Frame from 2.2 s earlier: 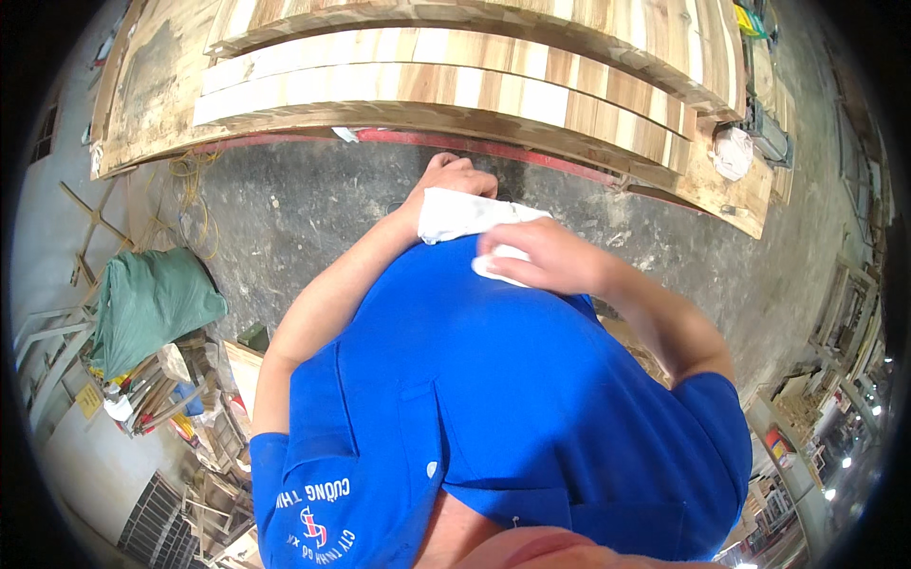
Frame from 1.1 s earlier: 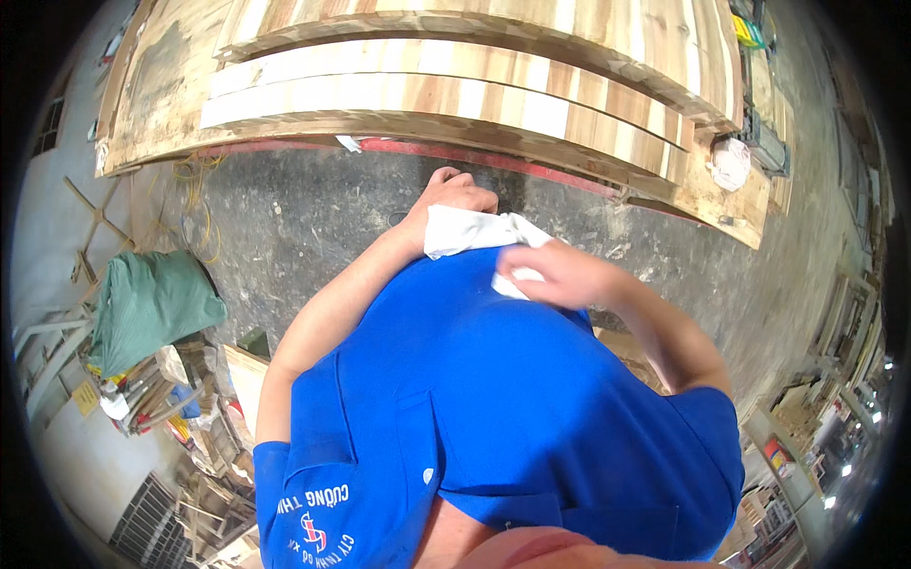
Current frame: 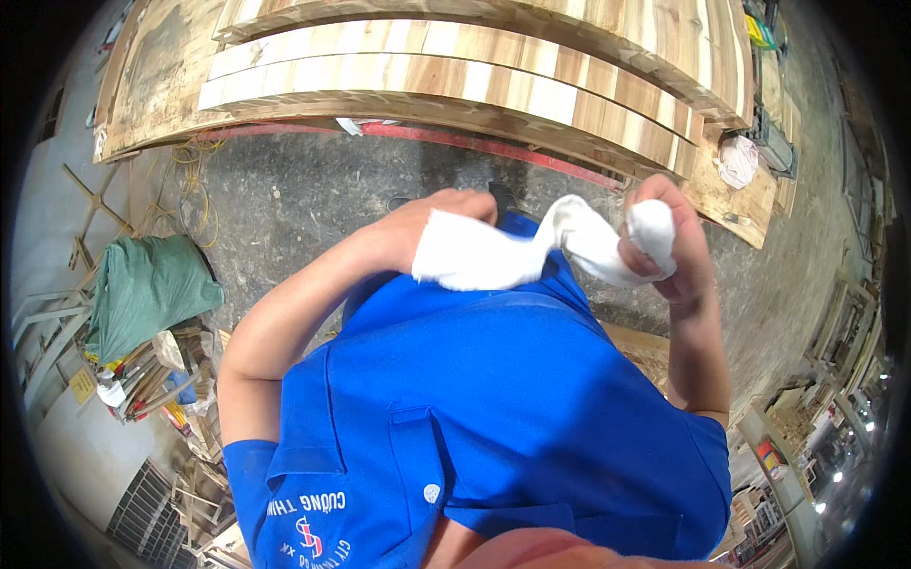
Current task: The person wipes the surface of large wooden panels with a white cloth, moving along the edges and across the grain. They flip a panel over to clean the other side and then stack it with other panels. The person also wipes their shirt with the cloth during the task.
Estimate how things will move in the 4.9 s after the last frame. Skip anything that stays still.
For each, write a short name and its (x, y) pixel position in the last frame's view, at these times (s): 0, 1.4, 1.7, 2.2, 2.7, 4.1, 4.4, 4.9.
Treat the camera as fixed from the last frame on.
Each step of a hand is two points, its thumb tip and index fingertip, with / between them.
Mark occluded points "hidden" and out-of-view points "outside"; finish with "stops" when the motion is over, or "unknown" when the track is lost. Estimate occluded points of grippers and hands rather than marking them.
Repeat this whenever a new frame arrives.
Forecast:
white cloth: (555, 235) (494, 226) (495, 227) (523, 236) (504, 236) (517, 185) (539, 218) (503, 210)
left hand: (484, 258)/(480, 234) (474, 222)/(480, 210) (475, 211)/(478, 199) (491, 188)/(477, 177) (494, 171)/(479, 161) (490, 175)/(475, 164) (491, 182)/(476, 170) (458, 215)/(438, 208)
right hand: (646, 211)/(636, 200) (499, 272)/(506, 261) (502, 262)/(512, 252) (495, 265)/(503, 255) (497, 246)/(513, 235) (508, 186)/(514, 174) (523, 229)/(526, 218) (506, 201)/(514, 183)

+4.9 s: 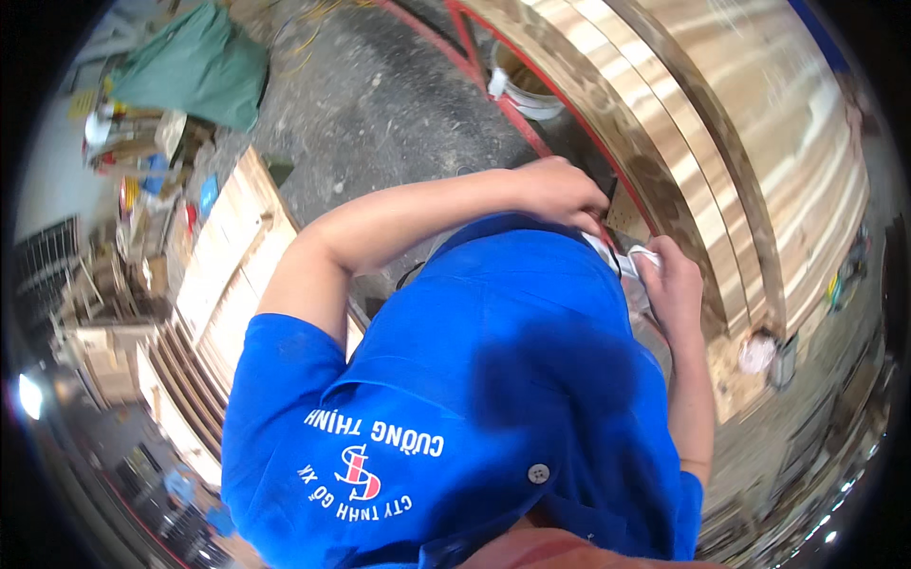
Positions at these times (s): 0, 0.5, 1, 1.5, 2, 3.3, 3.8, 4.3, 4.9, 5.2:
white cloth: (626, 262) (608, 212) (596, 207) (586, 216) (651, 275) (690, 208) (597, 57) (630, 66) (493, 165) (493, 125)
left hand: (594, 236)/(579, 217) (464, 225)/(446, 227) (470, 214)/(444, 220) (489, 258)/(502, 230) (598, 244)/(581, 238) (692, 210)/(689, 213) (600, 83)/(618, 51) (635, 43)/outside (469, 167)/(472, 142) (444, 183)/(436, 165)
right hand: (636, 258)/(648, 251) (598, 203)/(605, 201) (566, 211)/(544, 187) (605, 259)/(575, 240) (679, 280)/(675, 267) (747, 147)/(735, 130) outside outside (471, 124)/(466, 142) (481, 101)/(480, 111)

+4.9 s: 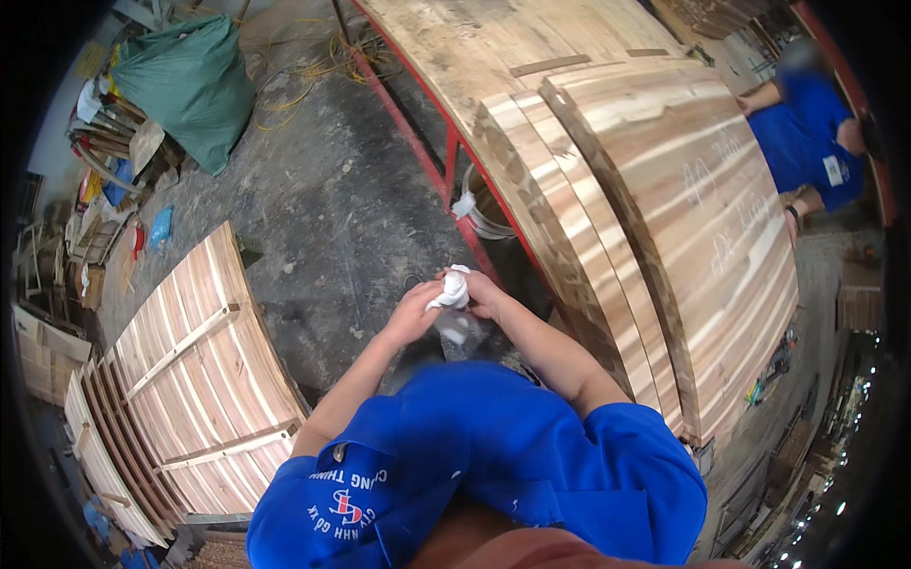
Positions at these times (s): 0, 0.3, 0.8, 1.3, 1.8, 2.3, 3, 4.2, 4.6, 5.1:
white cloth: (454, 294) (457, 247) (475, 211) (486, 226) (486, 226) hidden hidden hidden hidden hidden
left hand: (442, 309)/(448, 286) (408, 308)/(403, 287) (396, 347)/(394, 338) (427, 310)/(430, 295) (532, 388)/(546, 374) (668, 305)/(664, 313) (562, 272)/(625, 262) (615, 230)/(661, 223) (614, 233)/(659, 228) (627, 237)/(672, 236)
right hand: (447, 261)/(439, 277) (456, 230)/(451, 237) (484, 206)/(499, 206) (481, 330)/(486, 318) (558, 434)/(560, 425) (648, 475)/(651, 462) (606, 371)/(648, 330) (671, 340)/(653, 315) (680, 336)/(656, 311) (649, 338)/(637, 312)

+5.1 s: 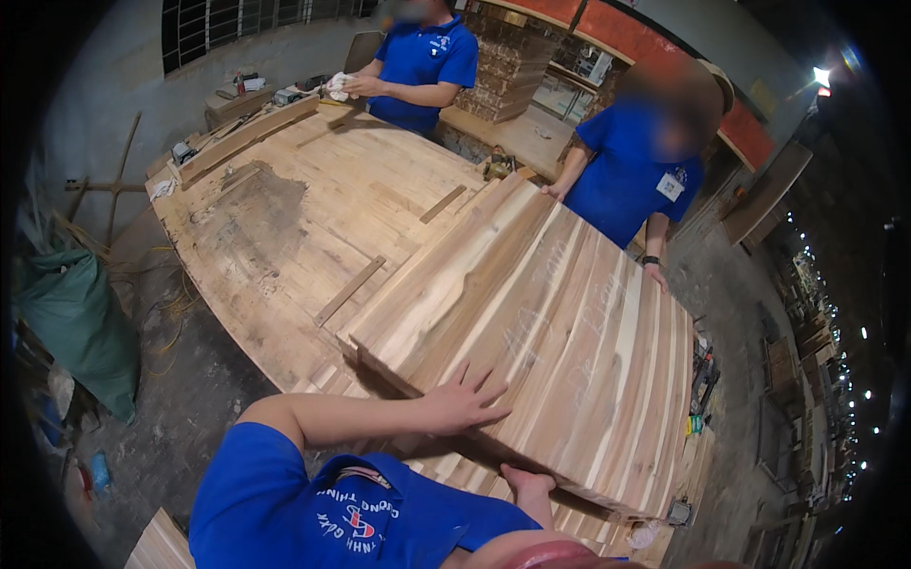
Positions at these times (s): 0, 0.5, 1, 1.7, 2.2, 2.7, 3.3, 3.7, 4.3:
large striped wooden panel with chalk writing: (541, 334) (541, 317) (573, 303) (576, 291) (388, 112) (363, 149) (373, 180) (371, 187) (370, 188)
left hand: (471, 433)/(511, 409) (468, 406)/(511, 393) (460, 403)/(498, 386) (492, 437)/(494, 364) (308, 222)/(294, 196) (241, 224)/(250, 226) (237, 233)/(256, 239) (228, 215)/(205, 187) (289, 297)/(293, 244)
right hand: (554, 470)/(533, 453) (570, 465)/(548, 443) (592, 446)/(578, 428) (551, 447)/(566, 408) (351, 361)/(393, 320) (348, 340)/(381, 318) (340, 349)/(369, 325) stops

